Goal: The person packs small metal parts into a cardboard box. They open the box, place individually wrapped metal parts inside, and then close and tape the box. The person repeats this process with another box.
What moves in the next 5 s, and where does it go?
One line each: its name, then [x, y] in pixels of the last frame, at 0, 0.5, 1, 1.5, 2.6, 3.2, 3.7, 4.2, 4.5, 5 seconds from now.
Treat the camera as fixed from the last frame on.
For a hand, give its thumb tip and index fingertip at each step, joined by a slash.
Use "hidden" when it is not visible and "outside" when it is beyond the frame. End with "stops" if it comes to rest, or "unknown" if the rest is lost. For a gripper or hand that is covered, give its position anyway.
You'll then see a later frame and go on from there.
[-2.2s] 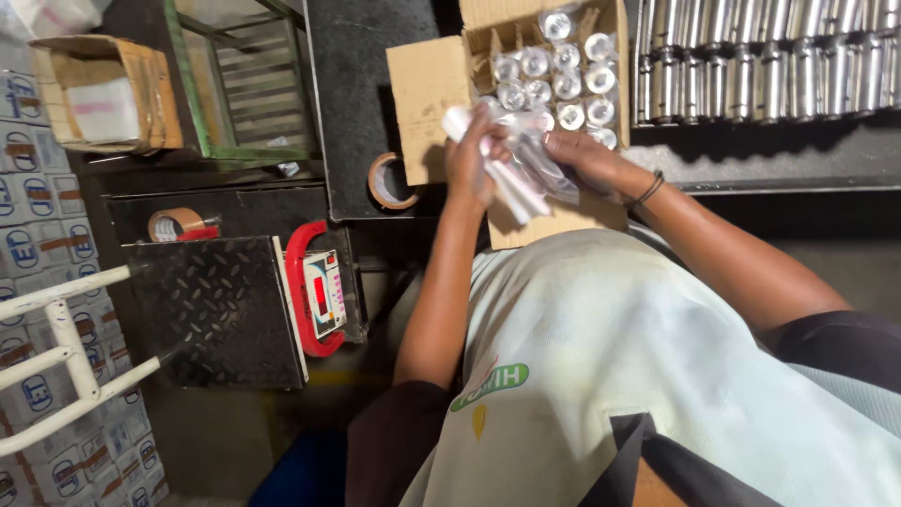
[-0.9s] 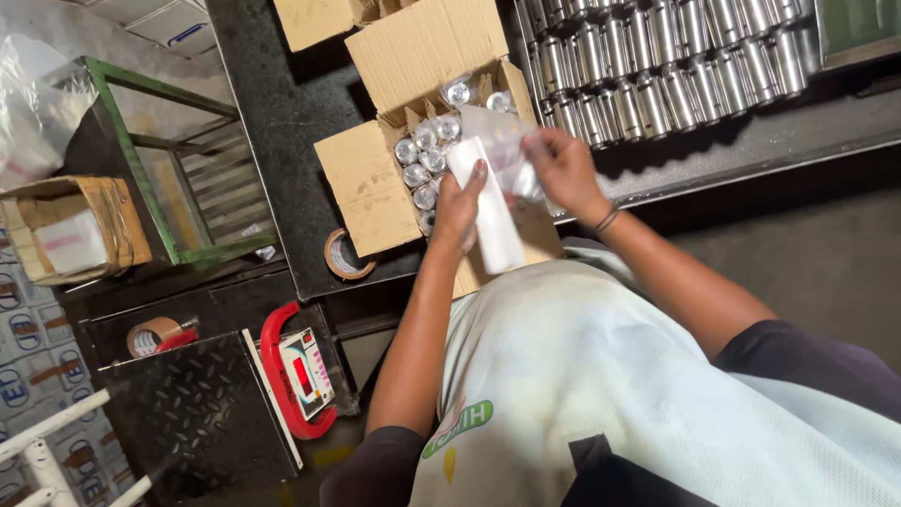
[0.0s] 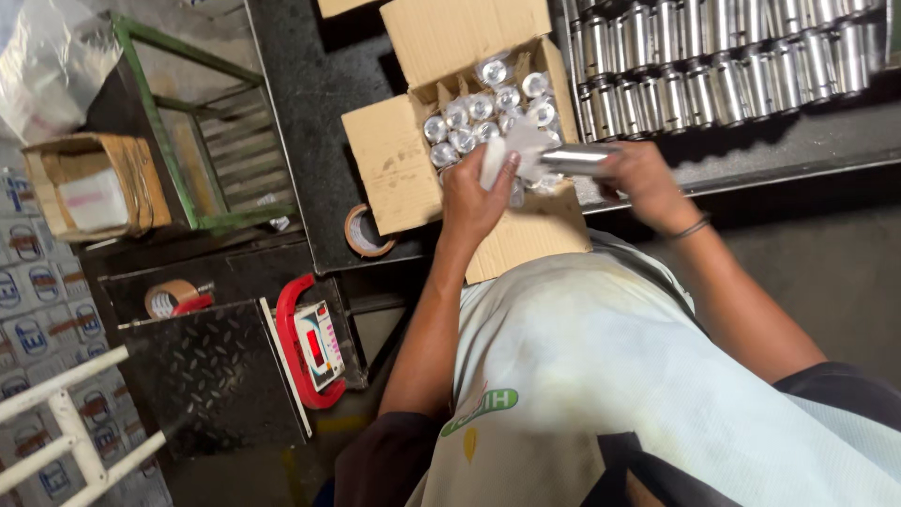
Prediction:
bundle of plastic bags: [490, 166] [443, 240] [473, 210] [451, 170] [445, 211] [441, 250] [439, 231] [463, 155] [457, 166] [439, 167]
metal cylinder part: [577, 161] [503, 101] [425, 98] stops
metal cylinder part: hidden hidden hidden [591, 104] [490, 180] [451, 76] [446, 88] stops
metal cylinder part: hidden hidden hidden hidden hidden hidden hidden hidden [607, 100] [505, 155]
clear plastic bag: [529, 146] [487, 85] hidden hidden hidden hidden hidden hidden hidden hidden
clear plastic bag: hidden hidden hidden [460, 128] [485, 185] [444, 75] hidden hidden hidden hidden
clear plastic bag: hidden hidden hidden hidden hidden hidden hidden [502, 174] [489, 160] [490, 127]
left hand: [516, 166]/[510, 153] [428, 192]/[436, 198] [456, 183]/[458, 167] [481, 154]/[470, 155] [442, 170]/[447, 174] [432, 213]/[434, 214] [446, 199]/[448, 188] [496, 152]/[485, 151] [479, 167]/[466, 163] [462, 154]/[465, 164]
right hand: [602, 150]/[596, 173] [494, 115]/[505, 76] [492, 166]/[496, 159] [587, 123]/[590, 90] [500, 172]/[488, 173] [440, 81]/[451, 64] [449, 95]/[460, 79] [528, 170]/[531, 141] [586, 103]/[624, 74] [518, 168]/[526, 161]

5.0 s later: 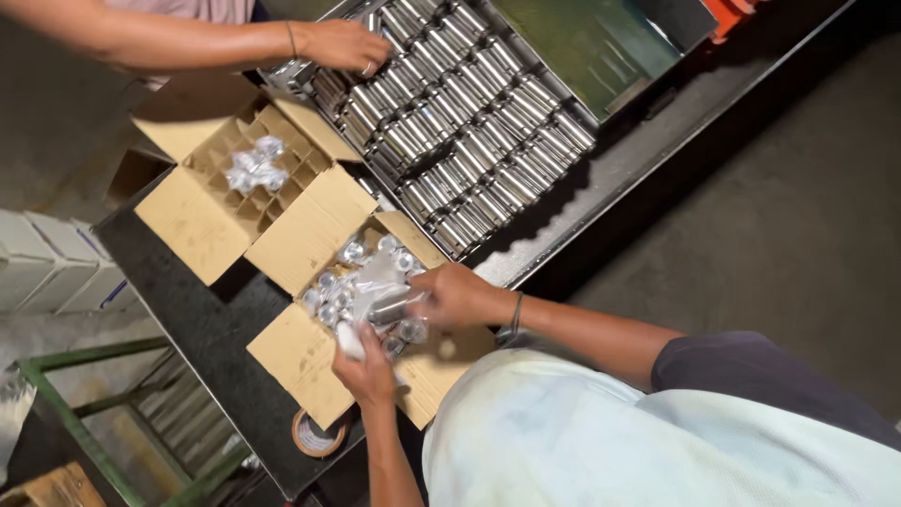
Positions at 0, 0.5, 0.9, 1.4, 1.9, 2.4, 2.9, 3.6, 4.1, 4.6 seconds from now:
bundle of plastic bags: [352, 342] [393, 408] [391, 416] [388, 408] [375, 389] [402, 320] [382, 320] [434, 306] [396, 379] [369, 281]
metal cylinder part: [398, 304] [420, 326] [343, 257] hidden hidden hidden hidden [335, 267] stops
metal cylinder part: hidden hidden hidden hidden hidden hidden hidden [420, 296] [347, 237] [411, 218]
clear plastic bag: [377, 289] [410, 337] hidden hidden hidden hidden hidden hidden hidden hidden
clear plastic bag: hidden hidden hidden hidden hidden hidden [425, 302] [391, 310] [350, 222] [417, 203]
left hand: [364, 322]/[374, 327] [372, 373]/[379, 378] [363, 381]/[372, 388] [363, 375]/[368, 374] [357, 360]/[356, 347] [381, 307]/[384, 291] [405, 316]/[402, 311] [426, 306]/[429, 296] [367, 341]/[375, 345] [388, 249]/[377, 226]
right hand: [417, 306]/[421, 296] [446, 335]/[430, 321] [338, 267]/[340, 255] [344, 258]/[338, 243] [333, 308]/[333, 300] [403, 298]/[401, 284] [434, 297]/[420, 268] [435, 301]/[420, 282] [360, 234]/[359, 226] [433, 197]/[421, 189]

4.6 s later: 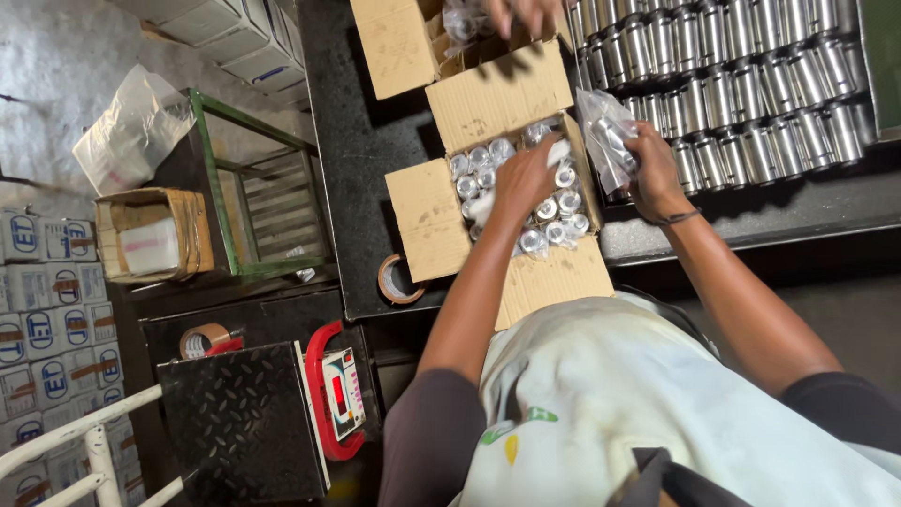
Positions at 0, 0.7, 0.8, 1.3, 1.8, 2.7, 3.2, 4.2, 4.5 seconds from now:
cardboard box with dividers: [521, 194] [521, 194] [521, 194] [517, 191] [512, 224] [524, 261] [517, 245] [515, 247] [512, 253]
bundle of plastic bags: [514, 183] [486, 191] [486, 192] [479, 318] [471, 289] [466, 289] [471, 276] [512, 274] [487, 299]
brown tape roll: [401, 279] [401, 279] [401, 279] [401, 279] [401, 279] [401, 279] [401, 279] [390, 291] [524, 243]
metal cylinder part: [614, 144] [552, 131] [548, 127] [541, 152] [541, 152] hidden hidden hidden hidden
clear plastic bag: [605, 134] [550, 137] hidden hidden hidden hidden hidden hidden hidden
left hand: [551, 163]/[552, 135] [517, 160]/[535, 117] [521, 165]/[533, 121] [494, 313]/[484, 296] [495, 293]/[491, 285] [502, 268]/[494, 238] [508, 242]/[496, 232] [521, 274]/[518, 253] [538, 276]/[518, 247]
right hand: [627, 136]/[617, 121] [531, 148]/[548, 134] [537, 129]/[568, 112] [553, 276]/[550, 229] [590, 287]/[582, 281] [563, 260]/[582, 226] [558, 270]/[552, 220] [409, 301]/[411, 288] [540, 264]/[539, 247]

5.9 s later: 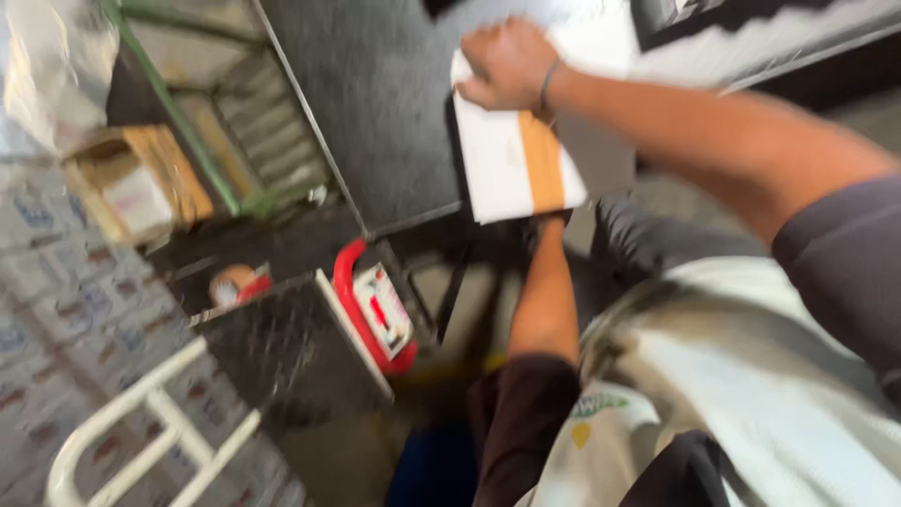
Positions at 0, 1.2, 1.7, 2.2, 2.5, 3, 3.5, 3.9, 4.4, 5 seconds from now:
cardboard box with dividers: [542, 127] [595, 111] [356, 301] [312, 303] [293, 299] [468, 287] [867, 324] outside outside outside
bundle of plastic bags: hidden hidden [400, 382] [432, 375] [292, 396] [597, 332] outside outside outside outside
left hand: [560, 145]/[552, 156] [550, 215]/[561, 215] [382, 375]/[399, 355] [398, 377]/[403, 366] [276, 408]/[266, 397] [520, 331]/[514, 310] outside outside outside outside
right hand: [451, 82]/[477, 52] outside/[565, 10] [255, 253]/[263, 255] [273, 240]/[277, 233] [187, 253]/[217, 271] [390, 357]/[409, 353] [900, 447]/outside outside outside outside

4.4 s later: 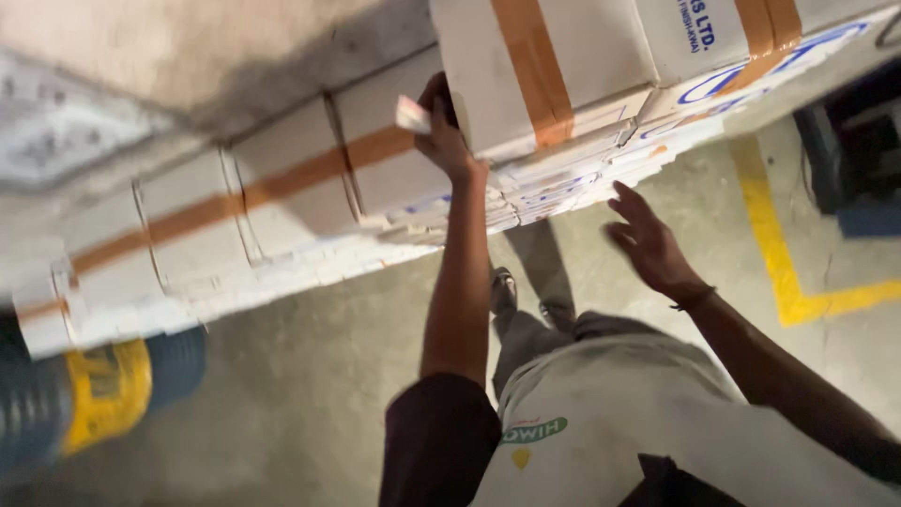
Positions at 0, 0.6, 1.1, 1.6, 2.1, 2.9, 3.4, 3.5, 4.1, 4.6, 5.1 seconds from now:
bundle of plastic bags: [414, 117] [422, 141] [603, 353] [802, 372] outside outside outside outside outside outside outside
left hand: [443, 96]/[443, 77] [429, 113]/[428, 94] [636, 370]/[628, 351] [816, 413]/[798, 396] outside outside outside outside outside outside outside
right hand: [634, 221]/[629, 188] [675, 166]/[694, 128] outside outside outside outside outside outside outside outside outside

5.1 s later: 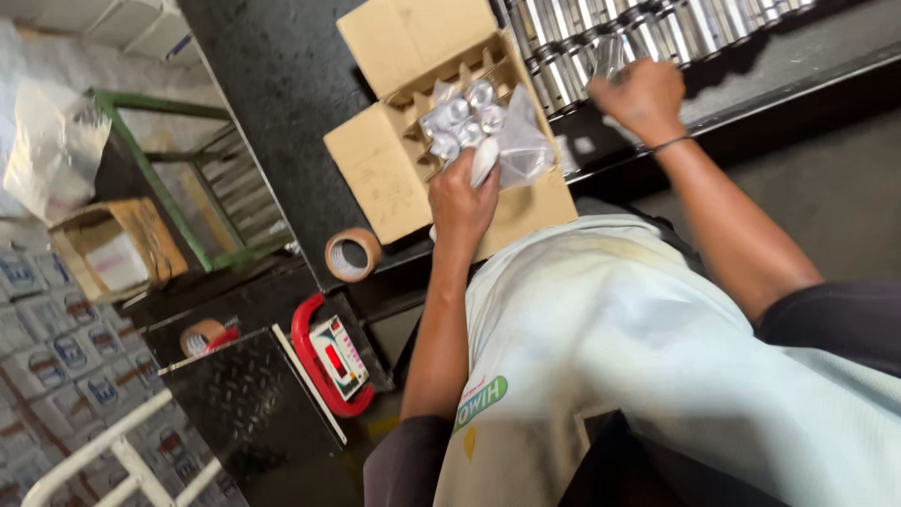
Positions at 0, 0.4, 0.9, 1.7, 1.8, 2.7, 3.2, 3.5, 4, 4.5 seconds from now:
bundle of plastic bags: [479, 169] [557, 165] [461, 226] [513, 181] [492, 178] [490, 174] [453, 160] [530, 172] [448, 254] [439, 234]
metal cylinder part: [608, 62] [527, 146] [471, 190] [471, 190] [471, 190] [471, 190] [471, 190] [471, 190] hidden hidden
metal cylinder part: hidden hidden hidden hidden hidden hidden [589, 75] [536, 133] [469, 189] hidden
clear plastic bag: hidden hidden hidden [507, 120] [543, 120] [518, 134] [490, 130] [484, 130] [458, 198] hidden
left hand: [499, 162]/[487, 159] [547, 170]/[540, 158] [474, 195]/[454, 178] [496, 148]/[504, 138] [502, 145]/[509, 144] [501, 163]/[493, 166] [477, 152]/[467, 150] [527, 186]/[522, 170] [422, 217]/[441, 221] [419, 213]/[423, 196]
right hand: [602, 83]/[632, 96] [559, 167]/[546, 137] [511, 206]/[485, 155] [542, 120]/[549, 119] [546, 116]/[553, 120] [529, 160]/[525, 118] [603, 87]/[602, 114] [559, 136]/[555, 154] [475, 199]/[463, 183] [449, 207]/[442, 190]

